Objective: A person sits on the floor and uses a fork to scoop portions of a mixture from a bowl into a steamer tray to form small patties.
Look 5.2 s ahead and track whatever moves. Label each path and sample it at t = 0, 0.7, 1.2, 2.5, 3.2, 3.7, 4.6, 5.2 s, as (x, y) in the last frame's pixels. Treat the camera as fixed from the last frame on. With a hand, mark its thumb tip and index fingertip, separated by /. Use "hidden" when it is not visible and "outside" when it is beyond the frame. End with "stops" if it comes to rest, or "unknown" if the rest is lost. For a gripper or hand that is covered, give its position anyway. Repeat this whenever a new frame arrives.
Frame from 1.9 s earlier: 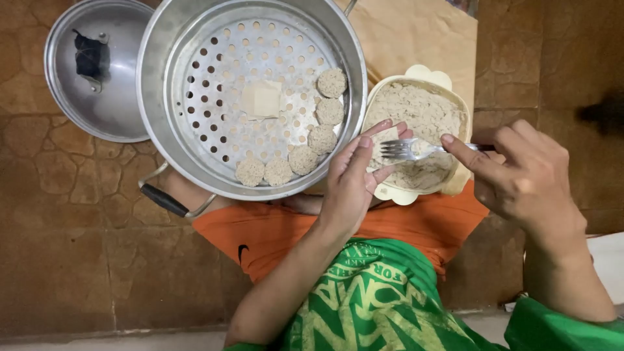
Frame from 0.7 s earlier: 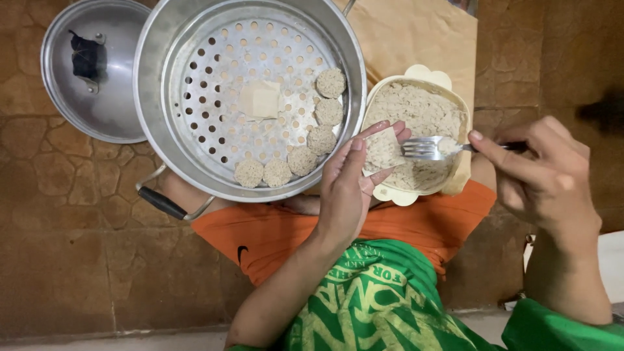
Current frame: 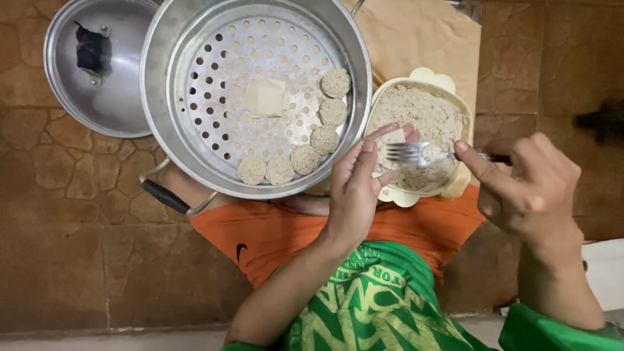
metal fork: (449, 155) (439, 154) (448, 157) (445, 151) (475, 130) (472, 122) (451, 117) (442, 117)
square dumpling wrapper with filling: (388, 149) (387, 148) (386, 145) (388, 149) (364, 138) (358, 126) stops
left hand: (373, 140)/(398, 125) (373, 141)/(394, 124) (368, 138)/(393, 122) (370, 142)/(393, 123) (361, 131)/(373, 115) (353, 118)/(369, 105) (352, 113)/(371, 104) (350, 113)/(370, 104)
right hand: (512, 157)/(459, 147) (495, 160)/(448, 146) (513, 160)/(456, 148) (501, 161)/(454, 144) (515, 135)/(489, 125) (485, 120)/(493, 136) (456, 114)/(480, 126) (441, 109)/(469, 127)

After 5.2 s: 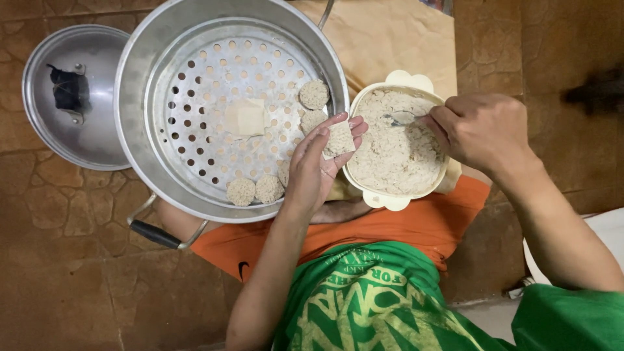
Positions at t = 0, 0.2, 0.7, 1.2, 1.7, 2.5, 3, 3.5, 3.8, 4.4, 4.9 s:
metal fork: (423, 119) (422, 119) (424, 122) (439, 121) (408, 141) (439, 149) (445, 162) (456, 153) (447, 156) (434, 163) (441, 163)
square dumpling wrapper with filling: (337, 139) (337, 140) (336, 139) (335, 139) (363, 160) (378, 172) (381, 162) (385, 168) stops
left hand: (329, 129)/(348, 117) (329, 131)/(348, 118) (326, 130)/(347, 116) (320, 128)/(345, 115) (345, 137)/(379, 132) (366, 154)/(392, 143) (375, 152)/(389, 125) (368, 153)/(393, 134) stops
right hand: (421, 112)/(451, 126) (421, 114)/(448, 123) (428, 119)/(461, 132) (450, 118)/(455, 122) (452, 153)/(413, 137) (459, 150)/(441, 145) (502, 157)/(453, 156) (508, 156)/(467, 148) (502, 151)/(454, 149) (500, 165)/(448, 155) (508, 160)/(449, 157)

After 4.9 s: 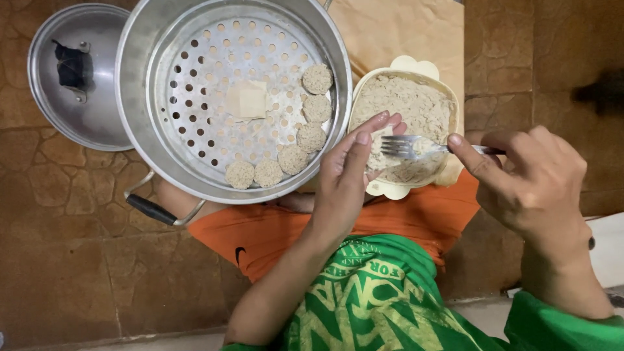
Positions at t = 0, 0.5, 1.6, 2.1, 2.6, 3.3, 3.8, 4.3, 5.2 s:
metal fork: (442, 148) (434, 150) (434, 147) (440, 146) (449, 141) (464, 142) (450, 140) (432, 143) (435, 147)
square dumpling wrapper with filling: (381, 149) (383, 151) (380, 150) (375, 146) (379, 150) (380, 148) (368, 139) (362, 132) (369, 142)
left hand: (368, 133)/(390, 112) (370, 134)/(391, 113) (363, 134)/(386, 116) (357, 130)/(379, 112) (359, 131)/(387, 116) (360, 131)/(389, 115) (363, 129)/(378, 110) (361, 126)/(372, 107) (353, 128)/(382, 110)
right hand: (511, 147)/(450, 142) (495, 146)/(443, 142) (502, 153)/(443, 136) (503, 142)/(446, 138) (496, 137)/(459, 133) (509, 141)/(477, 133) (504, 141)/(461, 130) (485, 146)/(439, 132) (494, 149)/(447, 139)

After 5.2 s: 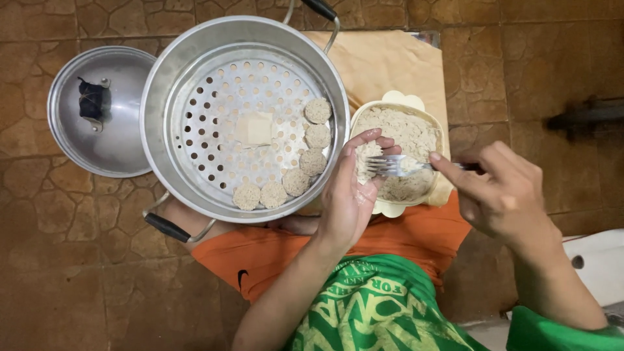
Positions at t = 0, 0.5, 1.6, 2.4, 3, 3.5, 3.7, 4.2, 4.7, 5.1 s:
metal fork: (424, 166) (423, 168) (424, 168) (418, 177) (409, 178) (420, 177) (417, 173) (413, 185) (460, 149) (447, 125)
square dumpling wrapper with filling: (368, 161) (365, 163) (361, 172) (361, 176) (356, 178) (355, 174) (356, 173) (356, 176) (326, 158) (325, 151)
left hand: (353, 150)/(377, 134) (350, 152)/(375, 135) (342, 147)/(362, 123) (359, 153)/(378, 141) (352, 156)/(374, 142) (336, 148)/(372, 136) (349, 157)/(371, 137) (353, 152)/(374, 140) (313, 134)/(338, 123) (319, 130)/(336, 120)
right hand: (475, 166)/(435, 158) (472, 169)/(432, 159) (474, 168)/(432, 160) (472, 181)/(428, 168) (456, 178)/(416, 169) (470, 174)/(427, 167) (466, 170)/(424, 165) (467, 181)/(419, 176) (496, 157)/(488, 164) (473, 134)/(474, 147)

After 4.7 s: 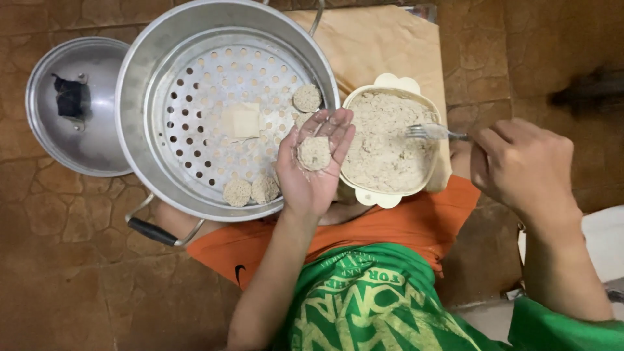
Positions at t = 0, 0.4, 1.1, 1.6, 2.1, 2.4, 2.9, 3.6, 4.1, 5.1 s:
metal fork: (456, 136) (443, 110) (402, 100) (399, 101) (385, 113) (402, 104) (387, 106) (384, 113) (387, 121) (391, 111)
right hand: (495, 142)/(486, 151) (471, 118)/(472, 132) (405, 87)/(428, 96) (404, 94)/(428, 103) (396, 114)/(408, 117) (414, 105)/(427, 108) (400, 106)/(408, 112) (391, 116)/(406, 117) (402, 123)/(405, 121) (397, 113)/(410, 116)

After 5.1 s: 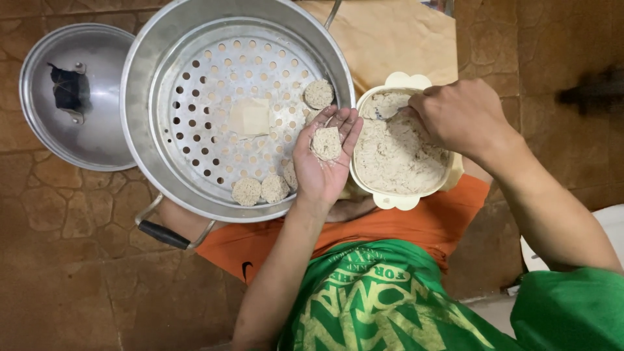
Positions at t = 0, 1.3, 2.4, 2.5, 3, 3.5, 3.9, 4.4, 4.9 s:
metal fork: (409, 110) (425, 129) (415, 168) (416, 171) (426, 162) (412, 173) (411, 181) (407, 187) (423, 182)
square dumpling wrapper with filling: (327, 143) (328, 143) (345, 177) (347, 179) (349, 177) (353, 179) (360, 179) (364, 179) (366, 185)
left hand: (315, 124)/(334, 108) (320, 122)/(338, 107) (339, 149)/(362, 136) (345, 150)/(367, 135) (344, 149)/(367, 136) (352, 152)/(377, 136) (358, 153)/(384, 136) (360, 157)/(387, 141) (363, 159)/(393, 141)
right hand: (417, 112)/(428, 115) (433, 131)/(436, 131) (464, 179)/(416, 160) (466, 169)/(416, 163) (472, 165)/(431, 157) (472, 174)/(414, 168) (475, 175)/(409, 176) (456, 182)/(405, 180) (478, 177)/(422, 176)

